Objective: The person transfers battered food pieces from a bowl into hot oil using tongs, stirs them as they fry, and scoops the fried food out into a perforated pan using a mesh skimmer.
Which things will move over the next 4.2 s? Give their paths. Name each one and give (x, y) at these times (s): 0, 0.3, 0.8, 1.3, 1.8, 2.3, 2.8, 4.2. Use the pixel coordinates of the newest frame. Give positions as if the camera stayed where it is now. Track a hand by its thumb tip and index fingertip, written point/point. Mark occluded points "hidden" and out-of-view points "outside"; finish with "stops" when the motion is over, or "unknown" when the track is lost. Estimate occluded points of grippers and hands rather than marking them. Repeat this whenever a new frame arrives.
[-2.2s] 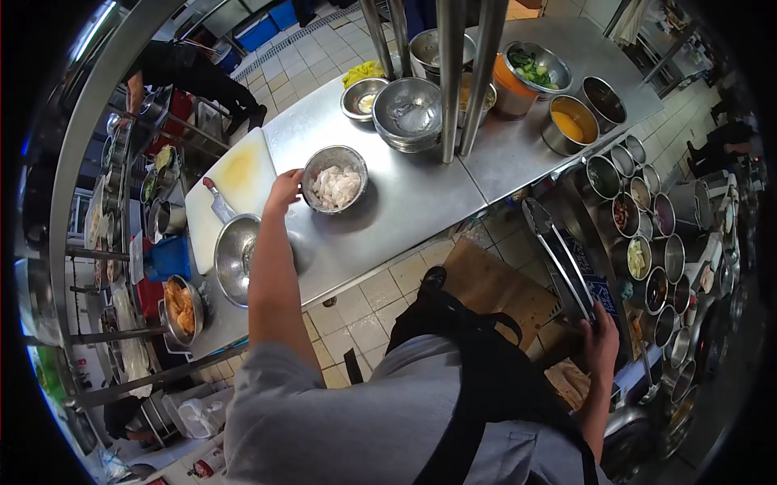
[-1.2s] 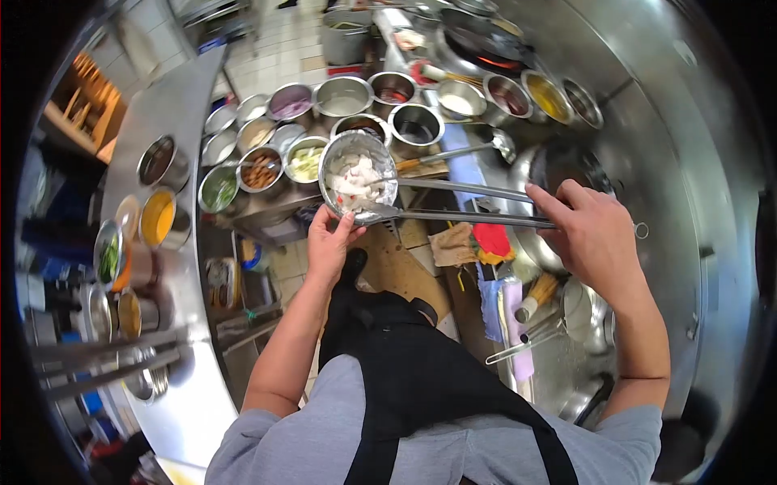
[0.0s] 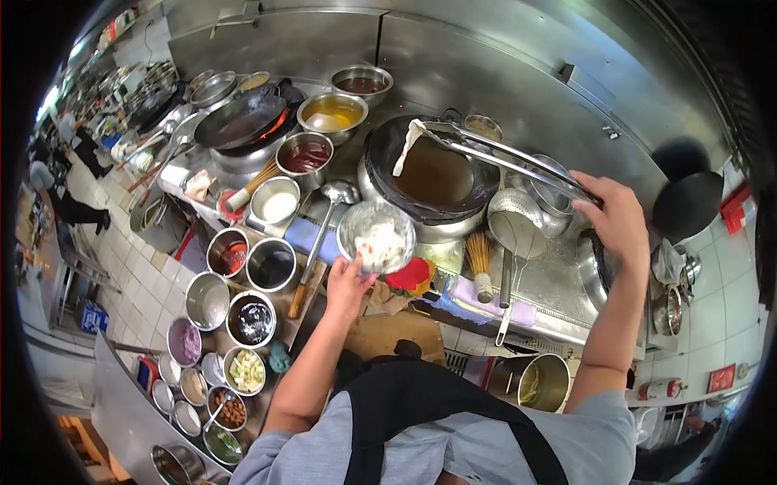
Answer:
small steel bowl of battered food: (376, 236) (354, 297) (334, 301) (331, 301) (330, 269) (340, 217) (355, 224) (313, 287)
long metal tongs: (510, 158) (496, 146) (458, 166) (463, 175) (447, 155) (398, 219) (421, 190) (507, 142)
battered food piece: (409, 143) (441, 139) (422, 160) (410, 175) (390, 189) (390, 189) hidden hidden
left hand: (358, 258)/(356, 261) (337, 316)/(337, 313) (315, 323)/(315, 323) (309, 323)/(310, 321) (311, 295)/(312, 292) (332, 252)/(325, 260) (343, 250)/(338, 258) (299, 311)/(299, 313)
right hand: (584, 207)/(581, 173) (533, 166)/(532, 151) (494, 176)/(495, 171) (495, 190)/(496, 176) (508, 181)/(504, 161) (481, 220)/(460, 191) (506, 202)/(489, 176) (543, 168)/(545, 158)

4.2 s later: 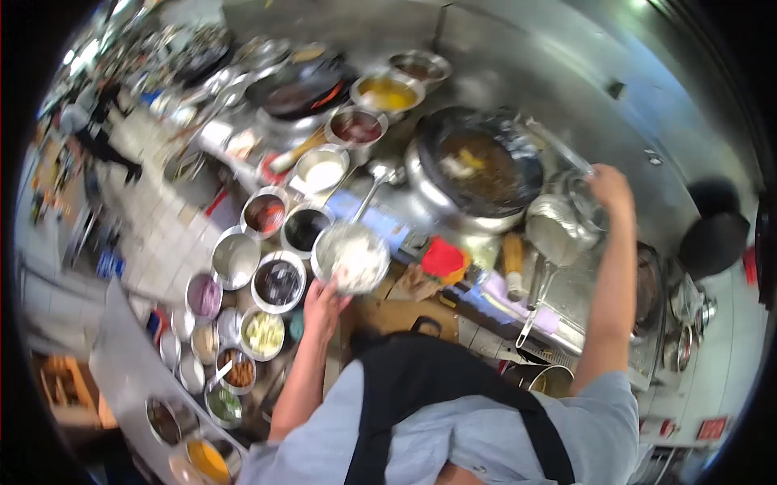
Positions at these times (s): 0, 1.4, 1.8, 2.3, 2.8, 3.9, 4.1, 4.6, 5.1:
small steel bowl of battered food: (350, 258) (412, 202) (415, 197) (424, 205) (401, 208) (412, 216) (422, 205) (423, 209) (397, 202)
long metal tongs: (561, 147) (523, 177) (518, 202) (520, 188) (536, 194) (498, 209) (555, 178) (536, 195) (504, 180)
battered food piece: hidden (431, 175) (423, 186) (424, 174) (474, 166) hidden hidden hidden hidden
battered food piece: hidden hidden hidden hidden hidden hidden (452, 151) (491, 186) hidden
left hand: (334, 279)/(334, 281) (391, 224)/(385, 230) (401, 218)/(394, 224) (409, 228)/(401, 232) (380, 230)/(374, 236) (387, 231)/(381, 234) (397, 222)/(388, 226) (395, 224)/(388, 228) (382, 218)/(375, 223)
right hand: (592, 177)/(594, 168) (607, 211)/(598, 181) (585, 229)/(575, 198) (582, 214)/(572, 191) (573, 226)/(574, 207) (580, 227)/(564, 200) (628, 228)/(622, 194) (570, 214)/(570, 201) (567, 195)/(558, 176)

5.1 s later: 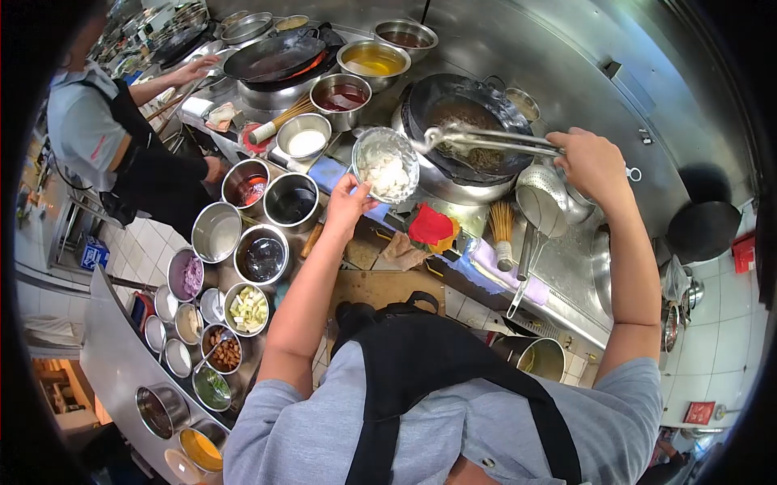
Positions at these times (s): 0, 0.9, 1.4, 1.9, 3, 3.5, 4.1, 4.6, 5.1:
small steel bowl of battered food: (385, 165) (397, 173) (399, 177) (398, 179) (416, 154) (447, 160) (432, 157) (401, 163) (392, 152)
long metal tongs: (500, 142) (535, 163) (536, 148) (540, 139) (518, 164) (520, 184) (582, 148) (541, 161) (516, 151)
battered food piece: hidden (487, 142) (501, 135) (504, 132) hidden hidden hidden hidden hidden
battered food piece: hidden hidden hidden hidden hidden hidden (503, 110) (497, 135) hidden
left hand: (369, 182)/(362, 188) (377, 184)/(369, 188) (378, 187)/(370, 190) (379, 190)/(372, 193) (399, 178)/(390, 183) (425, 176)/(416, 179) (411, 174)/(404, 178) (375, 178)/(369, 181) (379, 178)/(372, 182)
right hand: (566, 160)/(557, 141) (558, 181)/(562, 194) (555, 170)/(563, 185) (554, 159)/(563, 174) (580, 188)/(577, 168) (582, 208)/(578, 185) (635, 196)/(637, 173) (566, 181)/(569, 193) (573, 184)/(573, 161)

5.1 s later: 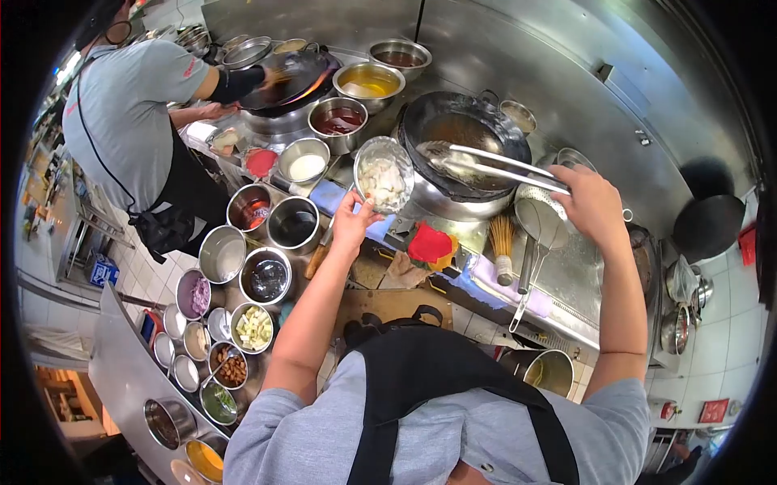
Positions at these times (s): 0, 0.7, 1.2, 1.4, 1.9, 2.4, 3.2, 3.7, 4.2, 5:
small steel bowl of battered food: (384, 175) (397, 175) (396, 181) (385, 182) (387, 172) (389, 181) (357, 177) (401, 171) (409, 182) (407, 190)
long metal tongs: (500, 166) (529, 154) (531, 165) (529, 149) (484, 181) (528, 137) (474, 129) (481, 194) (520, 192) (567, 155)
battered food piece: hidden (426, 129) (485, 170) hidden hidden hidden hidden hidden hidden hidden
left hand: (373, 200)/(366, 205) (384, 197)/(378, 203) (378, 199)/(372, 204) (373, 204)/(366, 209) (379, 196)/(373, 201) (376, 202)/(370, 205) (345, 206)/(339, 212) (388, 196)/(381, 202) (395, 206)/(388, 211) (389, 208)/(383, 213)
right hand: (560, 195)/(559, 171) (597, 196)/(592, 169) (558, 189)/(566, 183) (568, 173)/(573, 161) (543, 206)/(540, 184) (580, 176)/(581, 154) (540, 155)/(541, 134) (553, 213)/(547, 197) (586, 213)/(580, 185) (636, 196)/(632, 170)

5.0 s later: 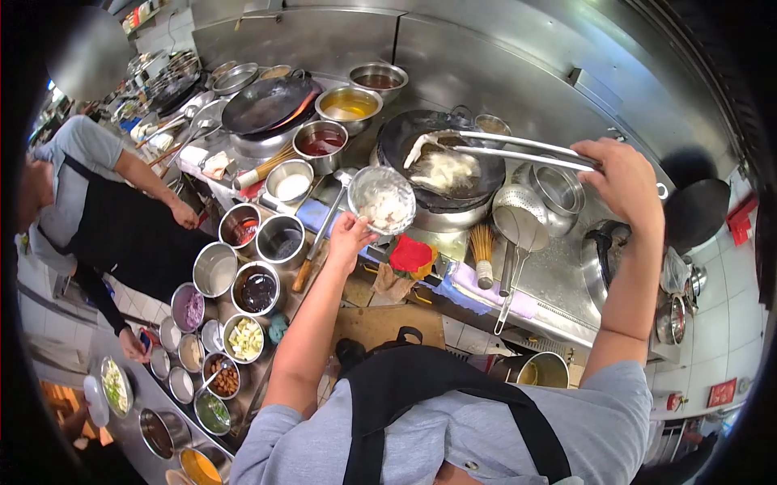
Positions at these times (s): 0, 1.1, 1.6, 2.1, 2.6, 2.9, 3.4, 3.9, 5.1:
small steel bowl of battered food: (381, 200) (347, 190) (369, 189) (372, 182) (369, 194) (353, 196) (362, 184) (358, 197) (356, 189)
long metal tongs: (516, 148) (440, 177) (465, 177) (479, 172) (508, 189) (502, 150) (433, 199) (459, 150) (472, 127)
battered food piece: hidden hidden hidden (401, 158) (463, 182) hidden hidden hidden hidden
battered food piece: hidden hidden hidden hidden hidden hidden (364, 210) (397, 148) hidden
left hand: (366, 217)/(360, 222) (341, 218)/(335, 224) (363, 211)/(357, 215) (363, 203)/(359, 208) (353, 214)/(348, 218) (342, 219)/(336, 223) (353, 208)/(347, 214) (344, 214)/(339, 217) (343, 209)/(338, 213)
right hand: (587, 176)/(581, 152) (505, 190)/(499, 166) (523, 197)/(524, 180) (543, 203)/(541, 181) (533, 207)/(540, 199) (546, 177)/(549, 164) (503, 203)/(492, 184) (503, 166)/(504, 151) (528, 152)/(526, 132)

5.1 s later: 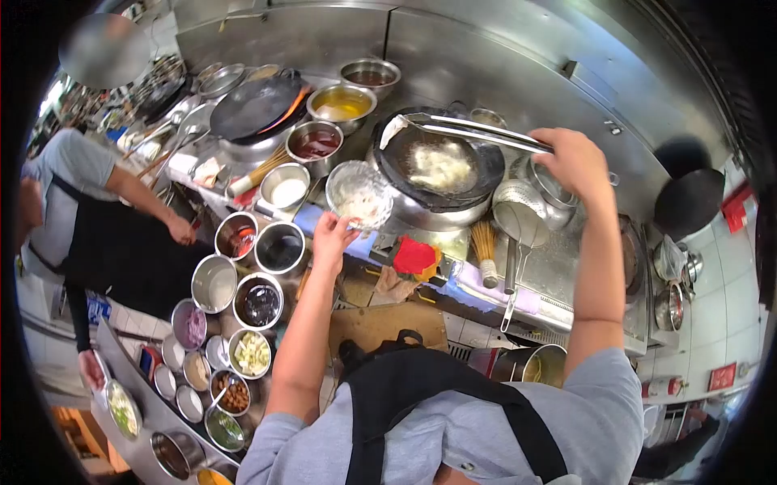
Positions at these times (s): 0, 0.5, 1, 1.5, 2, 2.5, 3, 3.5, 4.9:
small steel bowl of battered food: (359, 195) (334, 220) (375, 180) (392, 186) (427, 188) (439, 199) (407, 213) (407, 190) (400, 211)
long metal tongs: (483, 131) (493, 122) (458, 189) (499, 187) (511, 205) (573, 181) (526, 161) (479, 206) (519, 175)
left hand: (347, 217)/(342, 221) (317, 241)/(315, 246) (363, 210)/(356, 216) (381, 207)/(375, 214) (414, 208)/(408, 213) (425, 215)/(420, 220) (389, 229)/(384, 233) (394, 211)/(387, 218) (377, 229)/(371, 232)
right hand: (541, 157)/(538, 137) (519, 133)/(526, 127) (530, 189)/(520, 177) (583, 209)/(574, 183) (571, 217)/(564, 195) (613, 207)/(611, 189) (556, 181)/(559, 174) (540, 216)/(530, 202) (543, 191)/(548, 189)

